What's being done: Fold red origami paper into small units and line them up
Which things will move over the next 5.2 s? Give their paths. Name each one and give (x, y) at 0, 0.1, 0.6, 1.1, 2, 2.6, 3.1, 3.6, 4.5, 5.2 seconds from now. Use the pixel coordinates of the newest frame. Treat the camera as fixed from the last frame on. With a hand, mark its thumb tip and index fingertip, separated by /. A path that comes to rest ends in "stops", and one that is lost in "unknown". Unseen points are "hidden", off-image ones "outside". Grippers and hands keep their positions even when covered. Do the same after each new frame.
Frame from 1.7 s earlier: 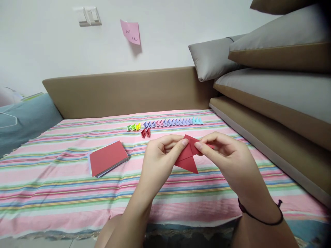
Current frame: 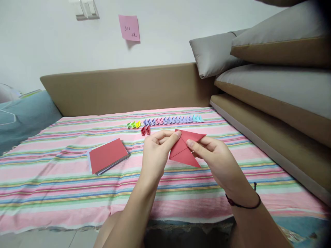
red origami paper: (184, 147) (184, 146) (183, 146) (182, 146) (178, 147) (180, 139) (176, 139) (176, 145) (177, 147) (179, 122)
left hand: (182, 132)/(182, 138) (182, 132)/(182, 138) (185, 136)/(182, 138) (180, 132)/(181, 139) (178, 133)/(178, 137) (186, 140)/(179, 134) (183, 143)/(176, 132) (178, 135)/(178, 136) (178, 135)/(179, 139) (177, 132)/(175, 129)
right hand: (187, 141)/(183, 144) (186, 141)/(183, 144) (185, 144)/(184, 144) (187, 142)/(191, 148) (194, 135)/(193, 149) (186, 138)/(185, 143) (186, 139)/(186, 144) (189, 141)/(186, 147) (190, 139)/(191, 149) (181, 151)/(176, 139)

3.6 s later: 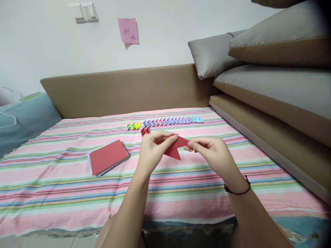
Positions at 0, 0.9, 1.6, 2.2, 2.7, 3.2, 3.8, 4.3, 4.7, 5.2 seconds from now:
red origami paper: (175, 145) (177, 147) (178, 123) (187, 141) (188, 137) (187, 138) (185, 143) (186, 143) (183, 144) (181, 144)
left hand: (178, 135)/(178, 137) (178, 136)/(179, 140) (176, 133)/(175, 130) (183, 139)/(182, 135) (187, 143)/(190, 135) (189, 141)/(183, 123) (187, 137)/(186, 137) (189, 139)/(185, 135) (183, 135)/(181, 139) (180, 133)/(180, 139)
right hand: (188, 142)/(186, 148) (190, 140)/(191, 150) (181, 152)/(176, 140) (200, 147)/(193, 143) (198, 142)/(201, 141) (196, 139)/(201, 142) (193, 143)/(198, 145) (194, 143)/(198, 146) (193, 141)/(197, 141) (185, 144)/(186, 151)

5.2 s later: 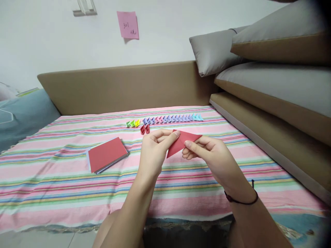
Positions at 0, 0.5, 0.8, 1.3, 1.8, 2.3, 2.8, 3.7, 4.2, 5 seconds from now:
red origami paper: (181, 141) (181, 140) (183, 139) (180, 140) (179, 142) (179, 140) (180, 137) (176, 138) (175, 140) (168, 165)
left hand: (181, 131)/(179, 137) (185, 134)/(183, 137) (186, 136)/(180, 134) (186, 137)/(180, 131) (184, 138)/(180, 131) (182, 136)/(177, 129) (190, 139)/(177, 125) (187, 143)/(173, 126) (186, 144)/(173, 127) (174, 171)/(160, 143)
right hand: (185, 142)/(186, 149) (184, 141)/(185, 147) (183, 143)/(183, 144) (190, 139)/(192, 148) (194, 136)/(197, 149) (199, 131)/(191, 146) (194, 133)/(195, 148) (193, 141)/(190, 147) (189, 142)/(189, 150) (178, 171)/(181, 175)

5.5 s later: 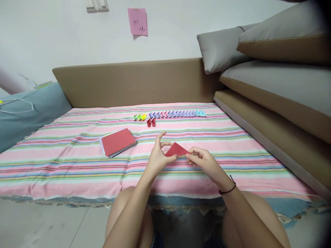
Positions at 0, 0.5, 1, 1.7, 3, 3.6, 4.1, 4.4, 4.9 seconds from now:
red origami paper: (177, 150) (181, 152) (180, 154) (182, 153) (184, 158) (185, 159) (188, 155) (188, 155) (184, 156)
left hand: (178, 156)/(166, 133) (185, 158)/(172, 138) (186, 158)/(181, 148) (183, 153)/(178, 152) (183, 153)/(182, 152) (180, 147)/(182, 152) (187, 156)/(186, 147) (187, 155)/(187, 147) (186, 156)/(186, 153)
right hand: (185, 154)/(188, 158) (187, 155)/(188, 159) (186, 157)/(184, 161) (189, 154)/(186, 151) (187, 155)/(187, 155) (188, 151)/(188, 155) (191, 150)/(191, 149) (192, 149)/(190, 149) (189, 151)/(189, 149)

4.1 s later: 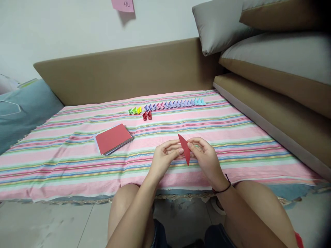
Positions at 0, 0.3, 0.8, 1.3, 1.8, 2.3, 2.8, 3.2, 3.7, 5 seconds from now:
red origami paper: (185, 149) (185, 149) (180, 150) (178, 143) (186, 149) (183, 148) (182, 153) (186, 160) (187, 155) (184, 154)
left hand: (184, 150)/(182, 141) (184, 150)/(184, 141) (183, 150)/(183, 147) (177, 147)/(178, 137) (178, 152)/(188, 141) (185, 149)/(182, 140) (185, 154)/(180, 148) (187, 153)/(183, 153) (191, 157)/(181, 159) (189, 155)/(186, 153)
right hand: (188, 143)/(188, 142) (189, 143)/(188, 142) (186, 145)/(186, 142) (183, 150)/(188, 136) (191, 152)/(187, 135) (191, 152)/(185, 147) (184, 147)/(182, 148) (184, 148)/(184, 150) (186, 147)/(186, 146) (188, 146)/(186, 138)

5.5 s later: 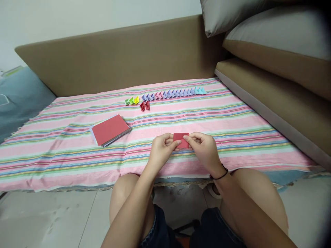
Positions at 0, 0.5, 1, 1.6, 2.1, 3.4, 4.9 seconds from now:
red origami paper: (181, 141) (180, 139) (179, 137) (178, 141) (180, 143) (178, 134) (176, 153)
left hand: (186, 142)/(180, 142) (185, 140)/(179, 141) (181, 136)/(177, 139) (184, 143)/(180, 138) (180, 136)/(177, 145) (186, 142)/(179, 141) (180, 143)/(180, 147)
right hand: (183, 136)/(187, 143) (182, 139)/(183, 142) (181, 140)/(184, 141) (183, 140)/(184, 144) (184, 137)/(183, 142) (182, 137)/(183, 142) (178, 150)/(179, 155)

